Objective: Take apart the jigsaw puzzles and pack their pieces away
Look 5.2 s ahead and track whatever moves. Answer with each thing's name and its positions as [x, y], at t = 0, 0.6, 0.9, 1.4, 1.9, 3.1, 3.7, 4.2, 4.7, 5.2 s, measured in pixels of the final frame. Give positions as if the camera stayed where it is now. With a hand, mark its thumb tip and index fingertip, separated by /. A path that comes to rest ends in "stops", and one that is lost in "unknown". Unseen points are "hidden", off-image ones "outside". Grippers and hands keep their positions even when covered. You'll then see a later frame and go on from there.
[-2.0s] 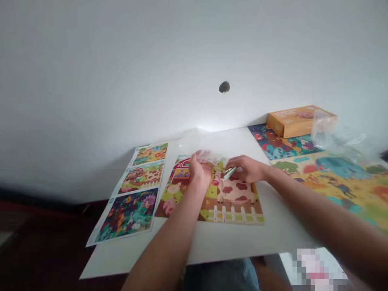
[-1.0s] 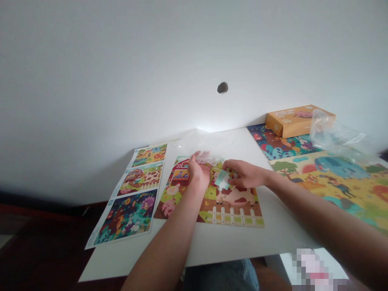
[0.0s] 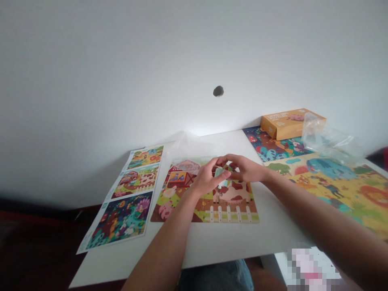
stack of jigsaw pieces: [221, 175] [215, 166] [219, 167] [219, 172] [219, 171] [210, 163] [215, 166] stops
left hand: [229, 174]/[226, 159] [222, 170]/[220, 159] [223, 173]/[222, 165] [226, 174]/[224, 166] [227, 171]/[225, 163] [213, 156]/[209, 156] [221, 160]/[218, 157] [217, 158]/[212, 156] [216, 159]/[214, 156] [221, 160]/[216, 158]
right hand: [229, 177]/[219, 167] [234, 168]/[226, 158] [235, 168]/[228, 163] [233, 164]/[229, 162] [232, 153]/[232, 151] [224, 182]/[218, 173] [229, 166]/[229, 162] [240, 181]/[238, 172] [242, 177]/[235, 175] [239, 176]/[232, 174]

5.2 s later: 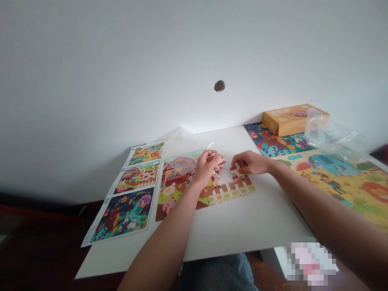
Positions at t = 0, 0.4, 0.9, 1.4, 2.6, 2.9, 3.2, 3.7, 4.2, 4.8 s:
left hand: [222, 156]/[217, 154] [223, 158]/[220, 155] [224, 159]/[222, 155] [224, 158]/[222, 155] [218, 154]/[216, 152] [217, 155]/[215, 152] [221, 155]/[221, 154] [223, 155]/[226, 155] [215, 152]/[214, 151] [218, 152]/[218, 153]
right hand: [240, 172]/[233, 170] [240, 172]/[236, 170] [239, 172]/[232, 169] [245, 185]/[240, 182] [243, 193]/[234, 174] [243, 191]/[240, 181] [230, 160]/[227, 158] [224, 161]/[224, 149] [231, 201]/[230, 186] [226, 168]/[225, 162]

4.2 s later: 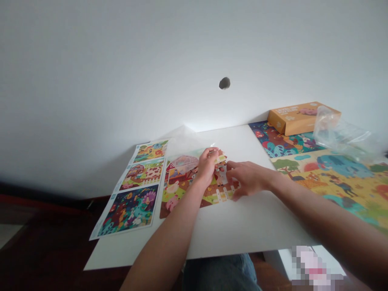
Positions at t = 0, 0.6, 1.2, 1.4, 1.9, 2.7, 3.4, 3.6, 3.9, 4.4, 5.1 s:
farm jigsaw puzzle: [199, 182] [199, 182] [199, 182] [191, 182] [212, 182] [215, 186] stops
stack of jigsaw pieces: [218, 158] [219, 160] [209, 154] [206, 153] [210, 156] [217, 161] [221, 162] [214, 159] [215, 159] [215, 159] [219, 159]
left hand: [219, 150]/[218, 150] [222, 151]/[222, 151] [208, 144]/[209, 147] [204, 144]/[204, 148] unknown
right hand: [235, 201]/[234, 185] [230, 166]/[230, 161] [219, 193]/[209, 182] [223, 194]/[218, 187] [234, 180]/[233, 179] [234, 158]/[230, 147] [228, 152]/[223, 149] [229, 161]/[231, 153] [230, 172]/[238, 161] [235, 161]/[233, 158] [228, 159]/[228, 149]

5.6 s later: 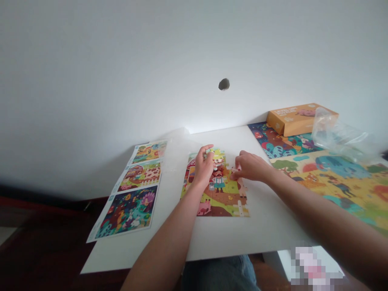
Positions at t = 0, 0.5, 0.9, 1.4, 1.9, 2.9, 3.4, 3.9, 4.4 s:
right hand: [230, 176]/[238, 169] [230, 169]/[237, 159] [230, 169]/[232, 159] [233, 167]/[237, 159] [232, 163]/[235, 161] [237, 172]/[232, 166] [237, 172]/[227, 166] [231, 159]/[229, 152] [228, 161]/[226, 148]

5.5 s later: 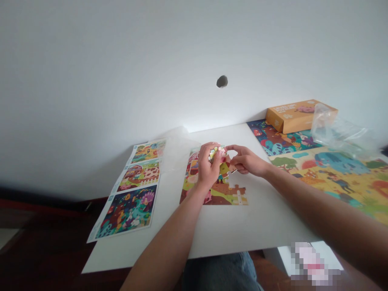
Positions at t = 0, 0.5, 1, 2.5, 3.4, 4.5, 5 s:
farm jigsaw puzzle: [212, 180] [212, 180] [212, 180] [226, 196] stops
left hand: [220, 153]/[221, 148] [210, 148]/[211, 146] [214, 146]/[217, 147] [214, 148]/[212, 147] [214, 149]/[211, 148] [212, 148]/[210, 145] [217, 147]/[216, 148]
right hand: [231, 164]/[224, 153] [228, 167]/[219, 150] [229, 157]/[226, 139] [228, 164]/[224, 151] [232, 151]/[229, 149] [229, 174]/[233, 162] [227, 154]/[230, 147]

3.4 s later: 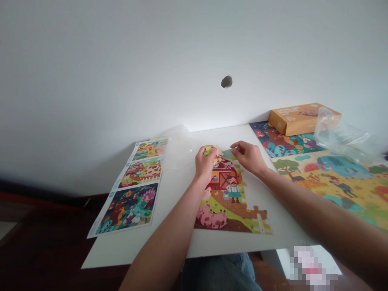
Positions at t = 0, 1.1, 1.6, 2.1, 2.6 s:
stack of jigsaw pieces: [213, 155] [212, 155] [217, 156] [221, 157] [213, 154]
left hand: [217, 148]/[214, 148] [214, 147]/[212, 145] [220, 147]/[219, 147] [228, 152]/[227, 149] [214, 147]/[213, 146]
right hand: [234, 151]/[232, 150] [231, 174]/[235, 163] [230, 154]/[233, 147] [230, 151]/[233, 146] [229, 190]/[238, 173]

